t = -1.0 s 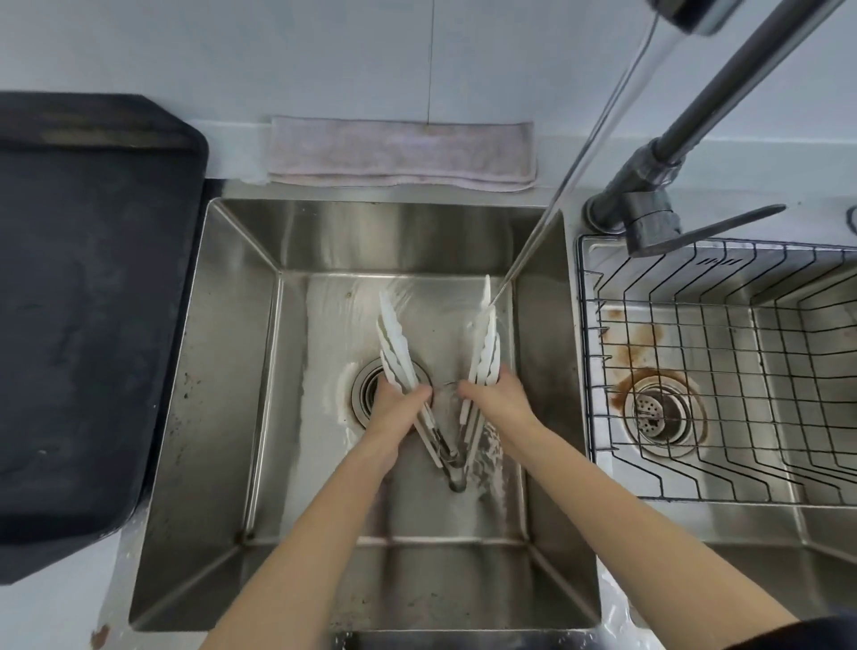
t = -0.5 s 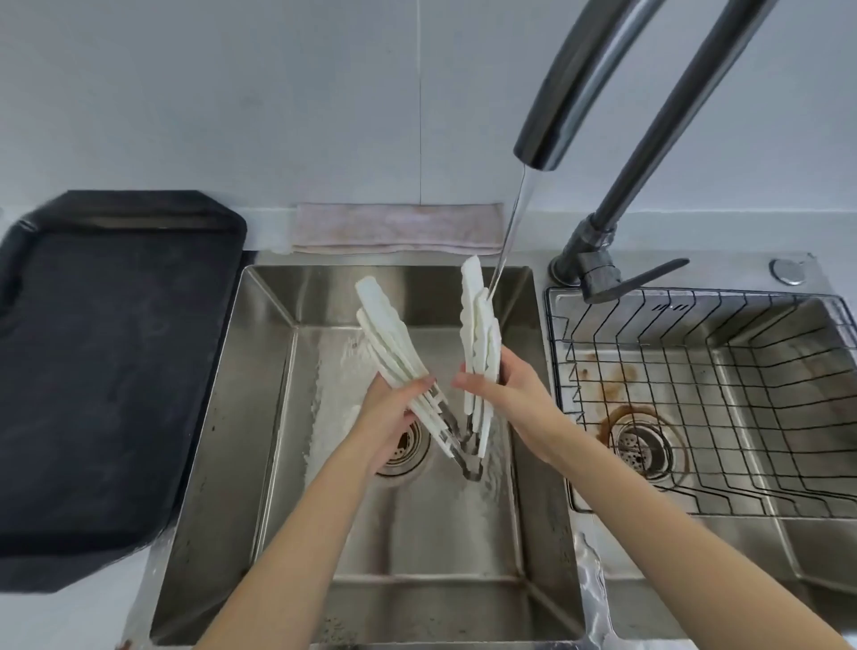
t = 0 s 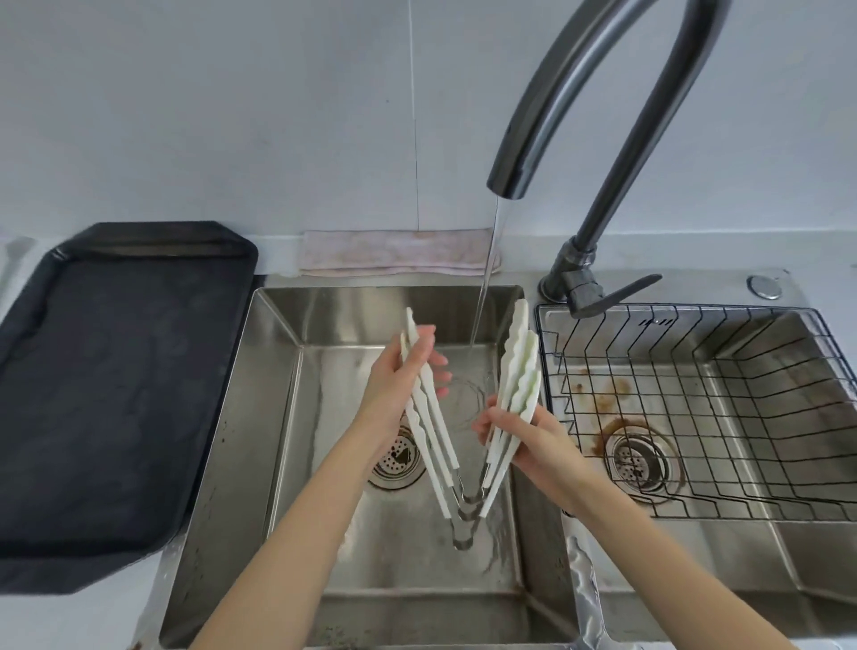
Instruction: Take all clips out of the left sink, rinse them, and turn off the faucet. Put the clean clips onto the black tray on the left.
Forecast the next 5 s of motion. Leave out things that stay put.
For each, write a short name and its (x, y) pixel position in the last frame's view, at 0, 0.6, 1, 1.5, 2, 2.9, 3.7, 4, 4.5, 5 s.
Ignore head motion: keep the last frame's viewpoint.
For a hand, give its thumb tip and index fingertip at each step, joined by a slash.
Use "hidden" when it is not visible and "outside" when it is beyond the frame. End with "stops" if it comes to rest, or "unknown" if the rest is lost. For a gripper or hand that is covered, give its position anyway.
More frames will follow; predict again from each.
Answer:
bunch of white tongs (clips): (469, 415) (513, 376) (495, 384) (479, 395) (468, 393) (448, 411) (263, 399) (166, 351) (152, 344) (158, 345)
left hand: (435, 336)/(441, 334) (505, 274)/(503, 267) (473, 330)/(465, 317) (443, 333)/(441, 331) (431, 333)/(429, 329) (424, 409)/(415, 383) (224, 378)/(227, 359) (138, 321)/(139, 312) (133, 323)/(136, 321) (127, 321)/(126, 310)
right hand: (487, 410)/(484, 404) (539, 357)/(541, 369) (518, 362)/(515, 364) (631, 285)/(628, 282) (626, 268)/(616, 274) (475, 392)/(469, 403) (285, 377)/(280, 384) (194, 333)/(193, 337) (159, 326)/(174, 330) (167, 305)/(205, 304)

